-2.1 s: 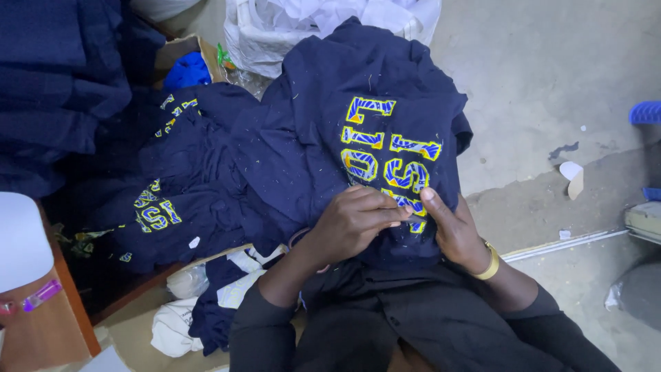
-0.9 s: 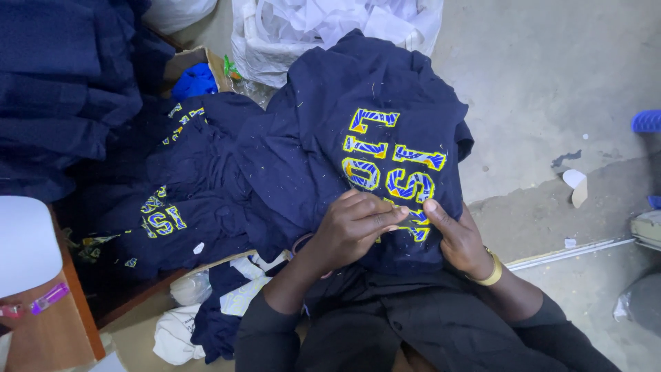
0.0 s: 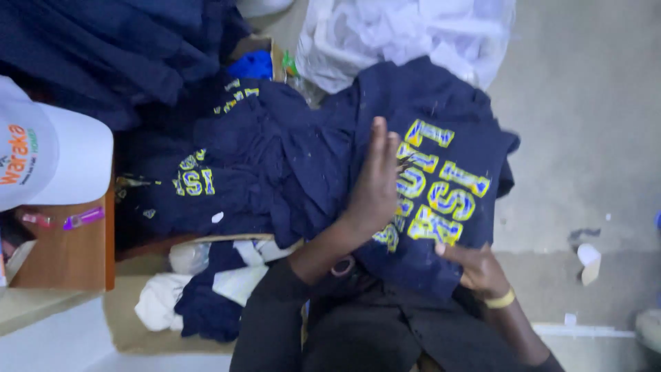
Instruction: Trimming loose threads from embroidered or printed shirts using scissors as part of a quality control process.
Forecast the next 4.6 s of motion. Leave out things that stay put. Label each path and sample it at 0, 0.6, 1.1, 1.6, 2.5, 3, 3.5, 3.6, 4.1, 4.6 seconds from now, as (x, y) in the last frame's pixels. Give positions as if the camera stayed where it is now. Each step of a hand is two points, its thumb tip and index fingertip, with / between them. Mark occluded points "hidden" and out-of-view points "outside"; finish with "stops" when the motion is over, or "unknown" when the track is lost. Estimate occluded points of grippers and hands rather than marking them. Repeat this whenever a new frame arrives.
navy embroidered shirt with white backing: (429, 176) (426, 170) (435, 164) (431, 165) (436, 164) (437, 164) (433, 167) (432, 167) (437, 165) (440, 165)
purple thread snips: (399, 167) (422, 214) (419, 184) (424, 188) (427, 190) (436, 195) (431, 194) (431, 199) (449, 218) (439, 211)
left hand: (427, 252)/(451, 241) (427, 229)/(437, 202) (428, 200)/(444, 179) (423, 200)/(439, 181) (432, 201)/(449, 182) (432, 202)/(451, 183) (432, 203)/(445, 179) (435, 208)/(446, 180) (453, 227)/(461, 195) (447, 206)/(452, 201)
right hand: (436, 248)/(439, 221) (466, 196)/(471, 177) (467, 213)/(461, 191) (466, 211)/(460, 187) (460, 212)/(460, 185) (460, 214)/(460, 186) (483, 197)/(464, 178) (471, 203)/(471, 180) (473, 209)/(487, 184) (447, 216)/(458, 199)

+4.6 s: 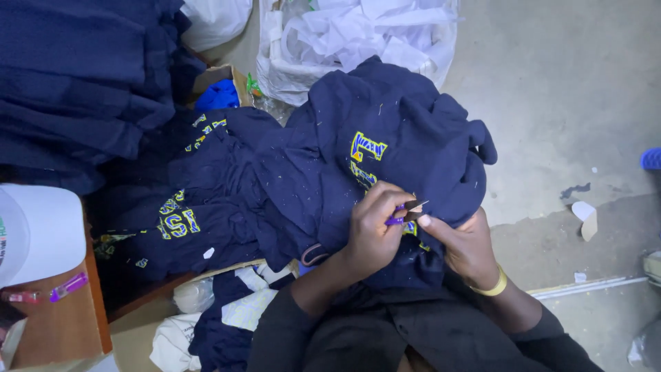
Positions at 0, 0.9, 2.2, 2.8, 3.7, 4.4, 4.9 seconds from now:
navy embroidered shirt with white backing: (401, 165) (401, 166) (399, 167) (399, 167) (395, 169) (396, 176) (379, 175)
purple thread snips: (405, 213) (404, 221) (399, 227) (397, 230) (390, 206) (371, 203) (340, 205)
left hand: (411, 207)/(417, 200) (411, 226)/(404, 207) (409, 232)/(401, 212) (408, 232)/(400, 207) (394, 217)/(403, 205) (386, 215)/(386, 181) (334, 200)/(330, 178)
right hand: (418, 215)/(425, 195) (431, 199)/(432, 183) (445, 212)/(443, 202) (447, 214)/(443, 203) (445, 208)/(439, 192) (434, 210)/(434, 188) (445, 178)/(430, 197)

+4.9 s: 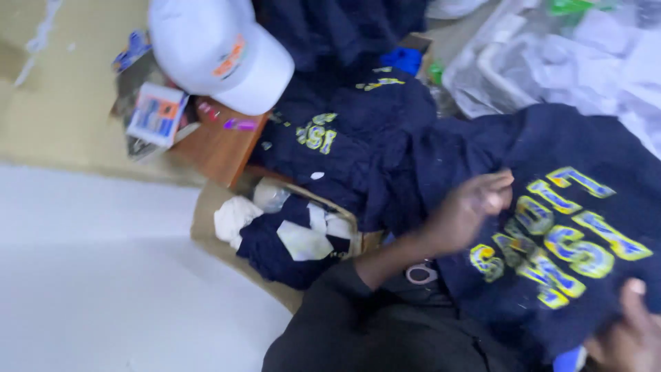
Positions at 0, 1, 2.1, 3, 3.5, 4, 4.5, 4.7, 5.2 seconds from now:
navy embroidered shirt with white backing: (553, 222) (565, 205) (590, 228) (596, 228) (592, 228) (597, 228) (562, 222) (580, 234) (573, 225)
purple thread snips: (506, 219) (222, 134) stops
left hand: (495, 210)/(507, 190) (457, 335)/outside (488, 361)/outside outside (498, 371)/outside (510, 220)/(544, 201) (438, 178)/(449, 181) (525, 225)/(529, 230) (523, 265)/(522, 266)
right hand: (634, 278)/(598, 281) (603, 271)/(634, 249) (571, 286)/(586, 267) (581, 298)/(595, 264) (580, 299)/(587, 279) (587, 278)/(584, 241) (600, 253)/(567, 208) (578, 240)/(594, 218) outside

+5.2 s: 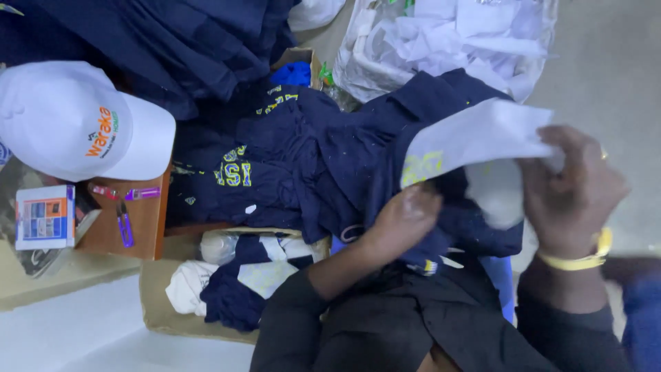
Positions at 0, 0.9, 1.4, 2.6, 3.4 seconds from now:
left hand: (435, 218)/(435, 219) (346, 178)/(348, 163) (397, 253)/(407, 242) (419, 205)/(420, 172) (413, 130)/(407, 131)
right hand: (523, 145)/(548, 132) (418, 205)/(425, 199) (465, 173)/(456, 180) (454, 214)/(454, 224) (446, 225)/(451, 231)

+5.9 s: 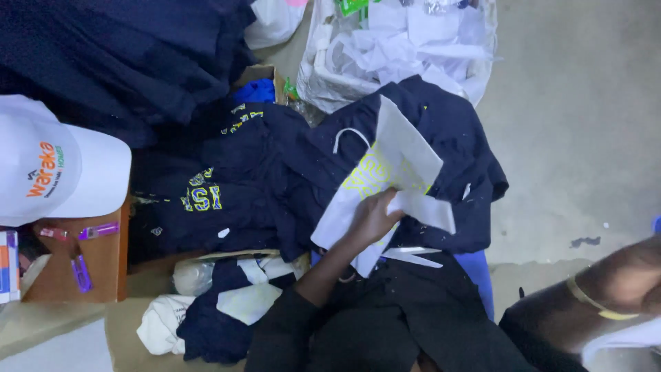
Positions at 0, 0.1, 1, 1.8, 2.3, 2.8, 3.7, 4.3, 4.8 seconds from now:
navy embroidered shirt with white backing: (408, 170) (405, 168) (424, 154) (406, 166) (406, 166) (399, 167) (395, 178) (397, 175) (408, 171)
large black-handled scissors: (390, 255) (390, 255) (390, 255) (390, 255) (390, 255) (343, 257) (350, 283) (360, 252) (383, 248)
wide torn strip of white backing: hidden hidden outside (373, 44) stops
thin curled white backing scrap: (350, 132) (350, 132) (350, 132) (316, 119) hidden hidden hidden hidden hidden
left hand: (402, 208)/(397, 186) (400, 200)/(400, 184) (380, 16)/(385, 32) (313, 126)/(314, 128) (338, 95)/(327, 77) (344, 262)/(347, 255) (320, 301)/(323, 294) (356, 287)/(355, 260) (372, 285)/(370, 262)

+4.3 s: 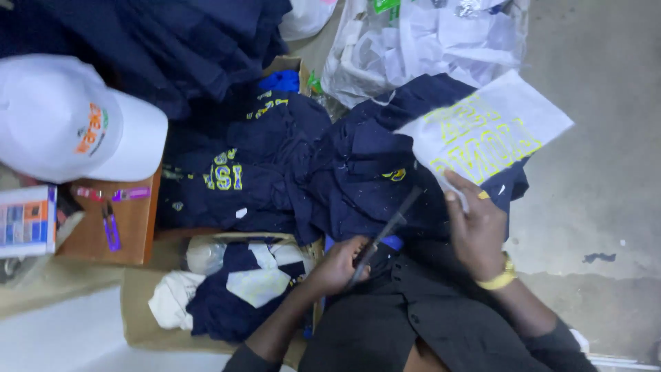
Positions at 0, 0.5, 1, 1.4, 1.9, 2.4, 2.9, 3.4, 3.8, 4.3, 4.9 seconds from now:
large black-handled scissors: (380, 238) (404, 236) (413, 222) (418, 210) (409, 207) (358, 162) (410, 90) (357, 95) (369, 81) (340, 163) (346, 170)
left hand: (372, 273)/(373, 247) (389, 271)/(388, 250) (413, 248)/(407, 233) (414, 240)/(404, 232) (419, 245)/(415, 244) (383, 198)/(384, 200) (419, 125)/(413, 117) (389, 116)/(378, 108) (404, 117)/(395, 107) (379, 189)/(371, 176) (391, 201)/(376, 173)
right hand: (446, 190)/(443, 195) (476, 186)/(470, 170) (457, 202)/(449, 183) (447, 216)/(440, 198) (432, 224)/(419, 219) (449, 253)/(438, 237) (475, 268)/(481, 276) (498, 223)/(510, 239) (502, 224)/(511, 237) (495, 141)/(506, 151) (395, 206)/(412, 171)

